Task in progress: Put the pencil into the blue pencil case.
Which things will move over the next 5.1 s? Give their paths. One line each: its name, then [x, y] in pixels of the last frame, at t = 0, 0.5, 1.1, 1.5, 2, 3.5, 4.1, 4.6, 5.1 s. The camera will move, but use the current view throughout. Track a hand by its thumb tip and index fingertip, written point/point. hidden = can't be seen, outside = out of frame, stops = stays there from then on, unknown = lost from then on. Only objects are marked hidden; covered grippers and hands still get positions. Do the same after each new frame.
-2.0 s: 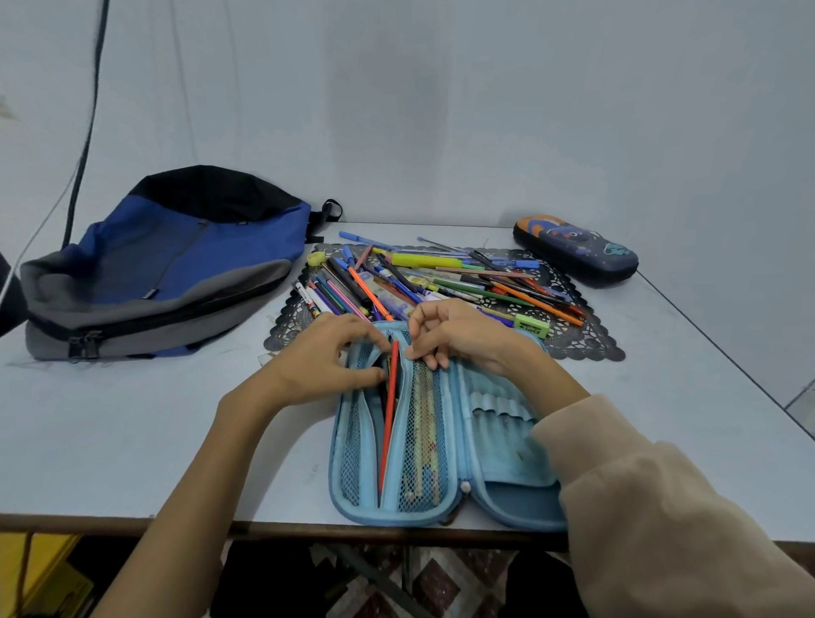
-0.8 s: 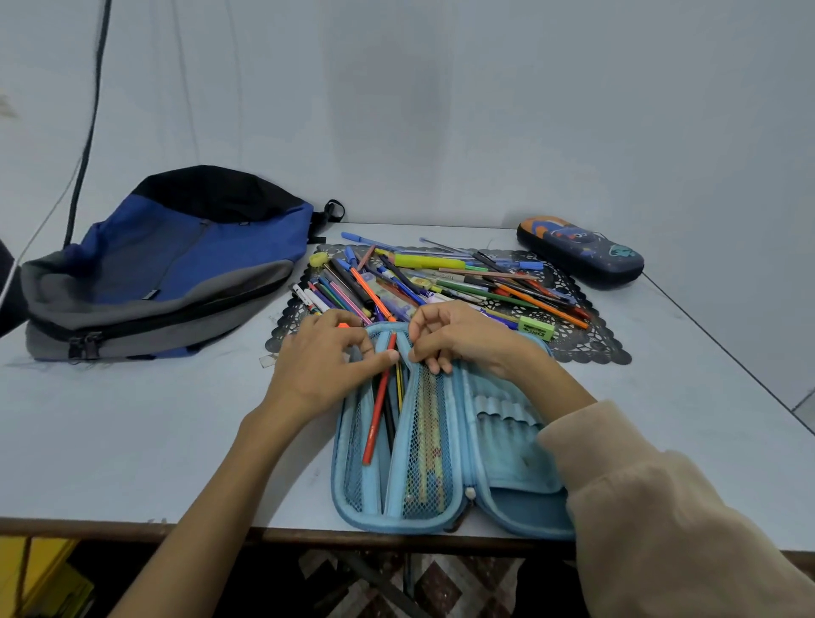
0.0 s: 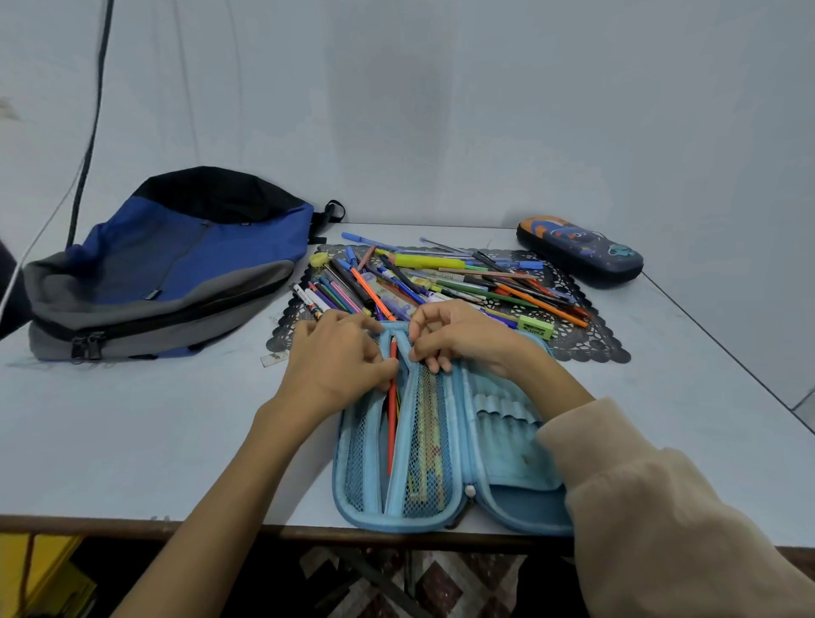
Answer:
red pencil: [392, 408] [379, 418] [378, 404] [372, 398] stops
bunch of orange, green and yellow pencils: hidden hidden hidden hidden hidden [519, 295] [490, 248] [400, 269] [465, 244]
left hand: [396, 359]/[381, 383] [402, 363]/[373, 358] [379, 340]/[360, 351] [380, 349]/[364, 365] [388, 387]/[386, 370] [317, 387]/[318, 339] stops
right hand: [411, 356]/[412, 341] [412, 357]/[414, 340] [398, 357]/[376, 368] [383, 377]/[393, 369] [400, 359]/[408, 339] [479, 291]/[476, 282] [458, 246]/[472, 243] [386, 266]/[387, 261] [431, 239]/[449, 239]

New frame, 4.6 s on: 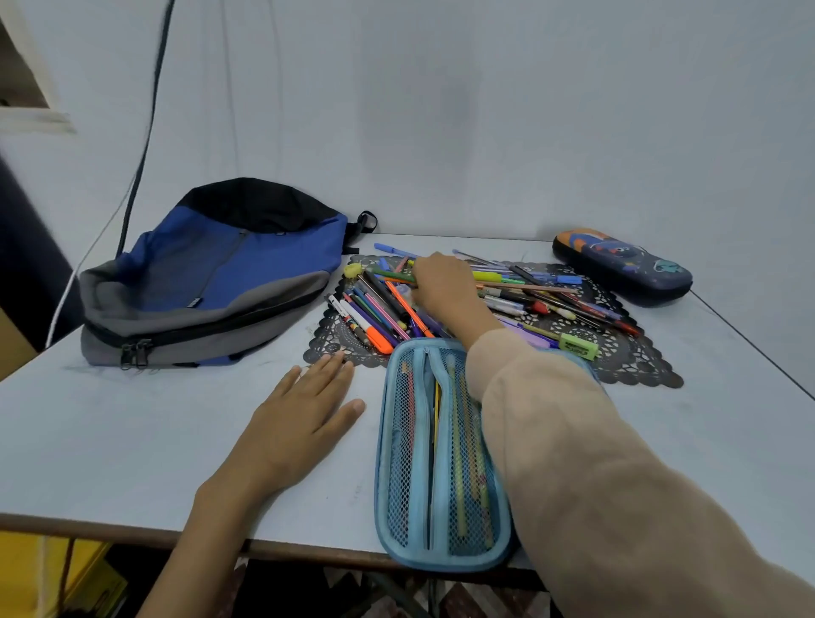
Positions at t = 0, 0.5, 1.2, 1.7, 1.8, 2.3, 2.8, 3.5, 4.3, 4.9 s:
bunch of orange, green and yellow pencils: [436, 282] [503, 258] [565, 293] [578, 264] [585, 261] [594, 284] [595, 292] [592, 295] [589, 291] [566, 295]
right hand: [422, 279]/[423, 274] [469, 252]/[486, 252] [535, 286]/[542, 277] [549, 258]/[564, 263] [556, 251]/[569, 263] [568, 290]/[575, 289] [566, 303]/[577, 293] [564, 296]/[571, 286] [564, 297]/[577, 304] [524, 326]/[539, 318]

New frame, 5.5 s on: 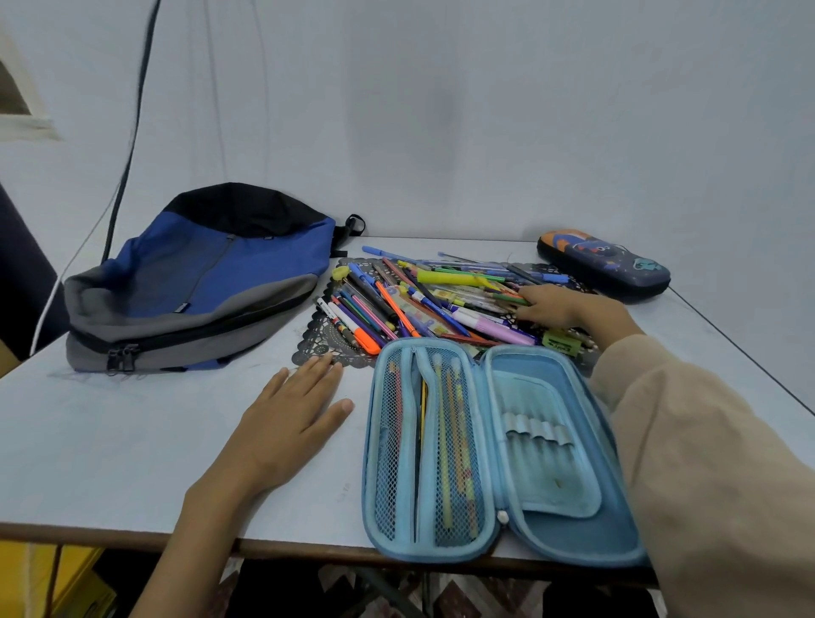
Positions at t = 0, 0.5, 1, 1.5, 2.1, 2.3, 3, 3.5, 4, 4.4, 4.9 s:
bunch of orange, green and yellow pencils: [548, 303] [523, 272] [473, 298] [473, 302] [483, 291] [489, 282] [513, 207] [437, 245] [448, 245] [431, 255] [432, 255]
left hand: [346, 402]/[344, 354] [347, 402]/[343, 355] [347, 402]/[344, 353] [346, 401]/[344, 354] [346, 402]/[343, 355] [345, 403]/[344, 355] [314, 305]/[342, 294] [423, 295]/[452, 280] [427, 304]/[456, 291] [427, 301]/[457, 286] [429, 301]/[450, 291]
right hand: [516, 309]/[523, 308] [494, 276]/[511, 282] [447, 308]/[465, 300] [443, 322]/[463, 309] [458, 285]/[477, 298] [465, 280]/[473, 294] [483, 156]/[500, 204] [384, 217]/[413, 244] [386, 225]/[444, 235] [376, 219]/[399, 237] [375, 231]/[408, 259]

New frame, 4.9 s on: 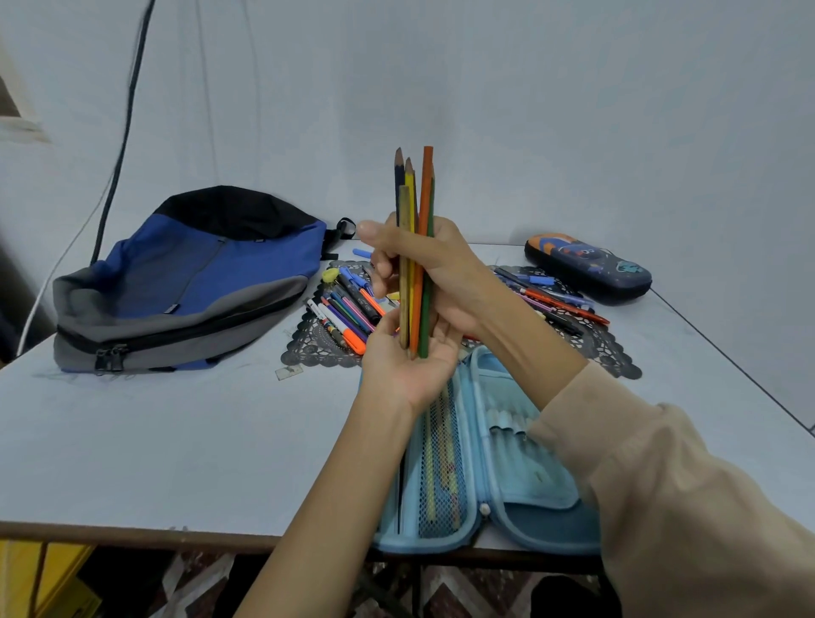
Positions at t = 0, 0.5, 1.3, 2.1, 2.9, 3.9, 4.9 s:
bunch of orange, green and yellow pencils: [416, 255] [420, 253] [449, 275] [400, 378] [407, 384] [399, 411] [400, 416]
left hand: [414, 300]/[435, 290] [409, 296]/[425, 294] [393, 406]/[393, 377] [361, 382]/[357, 369] [374, 383]/[365, 376] [375, 388]/[365, 376] [378, 365]/[375, 373]
right hand: [360, 231]/[392, 258] [365, 213]/[413, 250] [409, 235]/[445, 261] [377, 321]/[376, 330] [400, 313]/[395, 315] [388, 355]/[394, 345] [410, 341]/[404, 347]

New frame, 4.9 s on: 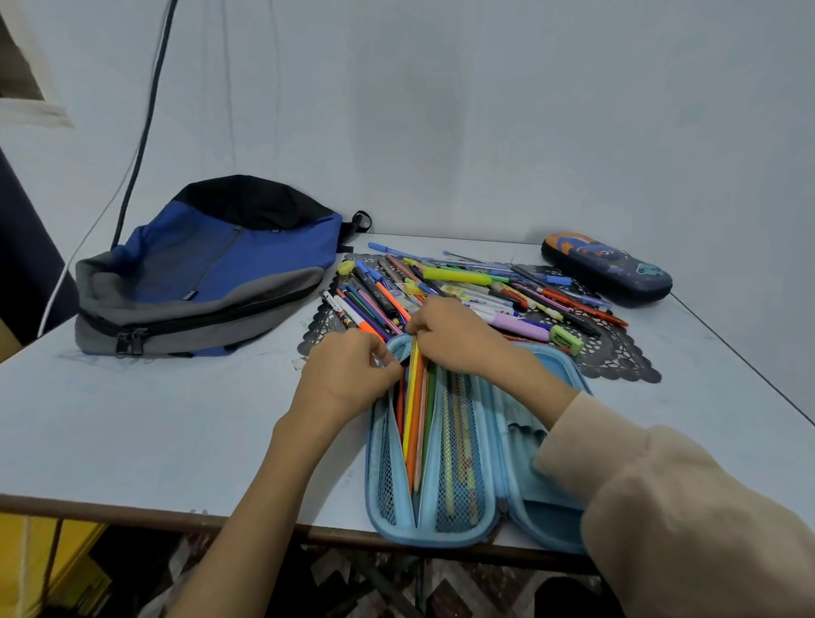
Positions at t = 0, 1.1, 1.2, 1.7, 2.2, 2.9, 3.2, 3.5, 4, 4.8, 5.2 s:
light blue pencil case: [492, 443] [490, 444] [491, 444] [492, 444] [491, 442] [492, 444] [441, 443] stops
bunch of orange, green and yellow pencils: [415, 410] [415, 423] stops
bunch of pink and purple pencils: hidden hidden hidden hidden hidden hidden hidden hidden [419, 277] [405, 266] [407, 273]
left hand: [395, 359]/[393, 367] [399, 352]/[392, 363] [398, 352]/[392, 362] [414, 367]/[420, 351] [435, 397]/[410, 342] [380, 361]/[387, 336] [359, 401]/[359, 349] stops
right hand: [428, 336]/[421, 342] [411, 349]/[403, 349] [409, 355]/[408, 352] [423, 376]/[424, 364] [426, 363]/[429, 331] [423, 349]/[433, 354] [475, 285]/[481, 292] [464, 253]/[458, 255] [410, 264]/[412, 268] [400, 268]/[397, 263] [406, 269]/[406, 264]

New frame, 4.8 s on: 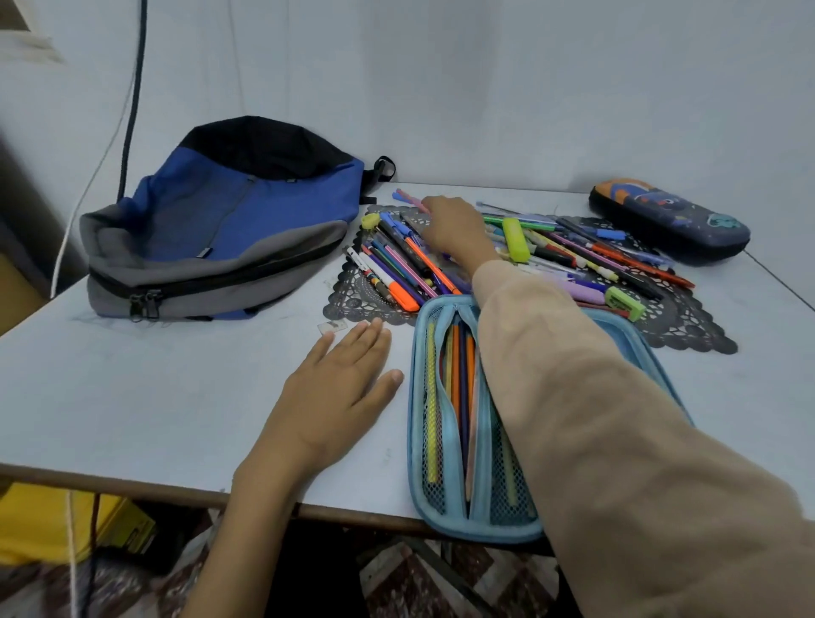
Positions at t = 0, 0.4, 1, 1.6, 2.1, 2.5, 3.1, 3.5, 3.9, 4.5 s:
bunch of pink and purple pencils: [437, 219] [438, 227] [461, 214] [414, 241] [413, 254] [423, 225] [413, 245] [409, 250] [428, 240] [417, 245]
right hand: [431, 221]/[427, 215] [439, 222]/[437, 217] [441, 203]/[445, 208] [389, 259]/[398, 243] [388, 274]/[403, 266] [405, 219]/[408, 221] [388, 250]/[400, 238] [386, 257]/[399, 238] [406, 234]/[411, 231] [400, 246]/[406, 230]

